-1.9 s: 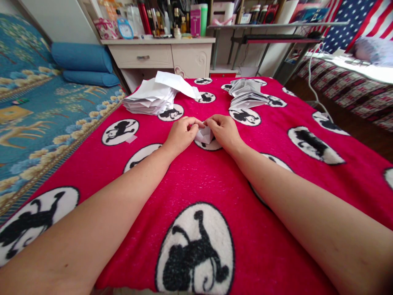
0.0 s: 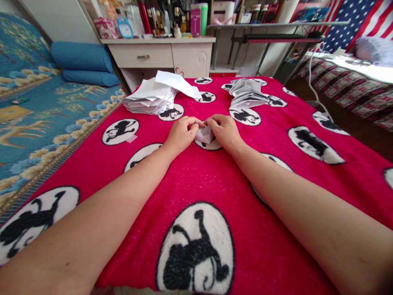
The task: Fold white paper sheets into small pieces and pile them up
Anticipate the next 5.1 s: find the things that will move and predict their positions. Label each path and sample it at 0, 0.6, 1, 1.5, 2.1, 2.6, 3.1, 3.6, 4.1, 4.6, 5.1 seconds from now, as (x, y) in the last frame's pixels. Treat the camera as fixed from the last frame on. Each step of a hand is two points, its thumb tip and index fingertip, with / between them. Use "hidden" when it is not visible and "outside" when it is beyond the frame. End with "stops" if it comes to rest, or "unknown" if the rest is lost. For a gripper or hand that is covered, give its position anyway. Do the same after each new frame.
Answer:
small folded white paper: (204, 134) (205, 134) (205, 135) (204, 135) (205, 134) (206, 132) (204, 125) (198, 124) (205, 118) (204, 122) (203, 125)
left hand: (196, 125)/(204, 127) (196, 126)/(204, 127) (196, 126)/(204, 127) (196, 126)/(205, 127) (198, 125)/(204, 125) (201, 126)/(202, 125) (204, 118)/(203, 121) (196, 104)/(197, 106) (200, 120)/(202, 110) (190, 121)/(198, 115) (201, 133)/(205, 124)
right hand: (209, 121)/(204, 126) (209, 121)/(204, 126) (209, 120)/(205, 127) (210, 120)/(205, 127) (209, 119)/(205, 126) (209, 117)/(205, 125) (211, 112)/(208, 122) (204, 117)/(205, 123) (219, 112)/(217, 111) (221, 121)/(215, 118) (219, 127)/(213, 126)

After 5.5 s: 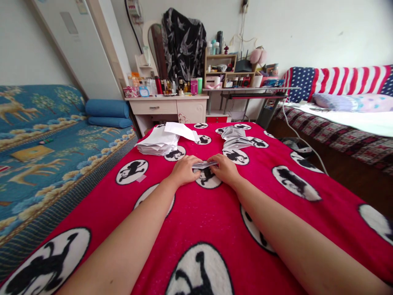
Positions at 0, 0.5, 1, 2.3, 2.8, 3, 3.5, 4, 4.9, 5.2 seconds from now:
small folded white paper: (204, 165) (204, 165) (204, 165) (204, 160) (207, 161) (212, 158) (233, 152) (232, 150) (231, 149) hidden
left hand: (198, 171)/(203, 164) (202, 166)/(202, 165) (201, 165)/(200, 165) (194, 161)/(196, 157) (200, 165)/(202, 160) (200, 164)/(202, 160) (198, 164)/(201, 163) stops
right hand: (213, 166)/(208, 163) (204, 166)/(204, 165) (208, 165)/(207, 167) (217, 159)/(214, 157) (219, 158)/(213, 156) (225, 155)/(221, 152) (241, 153)/(241, 148) (236, 154)/(237, 149) (232, 152)/(237, 149) (225, 154)/(229, 152)

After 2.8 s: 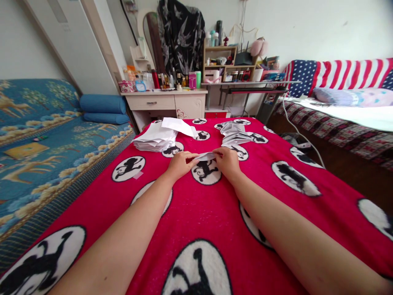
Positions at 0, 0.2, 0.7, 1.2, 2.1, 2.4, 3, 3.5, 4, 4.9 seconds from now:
small folded white paper: (206, 157) (211, 154) (232, 147) (232, 146) (230, 145) hidden hidden hidden hidden hidden
left hand: (198, 160)/(200, 155) (199, 160)/(201, 156) (197, 160)/(199, 159) (196, 160)/(199, 160) (196, 160)/(199, 160) (195, 160)/(199, 160) (196, 160)/(199, 160) (196, 159)/(199, 159) (195, 158)/(198, 159) (192, 135)/(188, 128)
right hand: (217, 154)/(212, 152) (224, 151)/(219, 148) (241, 148)/(240, 144) (235, 149)/(236, 145) (231, 148)/(236, 144) (224, 149)/(228, 148) (222, 144)/(229, 139) (221, 141)/(230, 134) (223, 143)/(227, 142) (210, 153)/(215, 148)

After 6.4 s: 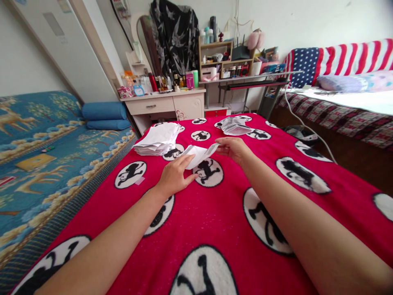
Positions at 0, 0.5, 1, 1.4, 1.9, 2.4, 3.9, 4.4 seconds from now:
white paper sheet: (199, 155) (194, 152) (195, 163) (196, 160) (196, 163) (186, 156) (202, 170) (201, 176)
left hand: (197, 174)/(197, 155) (190, 164)/(190, 162) (185, 168)/(190, 165) (193, 171)/(192, 162) (190, 166)/(185, 151) (179, 158)/(173, 150) (187, 168)/(187, 166) (191, 168)/(187, 159)
right hand: (218, 142)/(218, 140) (207, 146)/(207, 139) (210, 161)/(208, 154) (209, 157)/(207, 149) (208, 151)/(205, 147) (195, 156)/(197, 148) (208, 164)/(213, 164) (203, 167)/(206, 168)

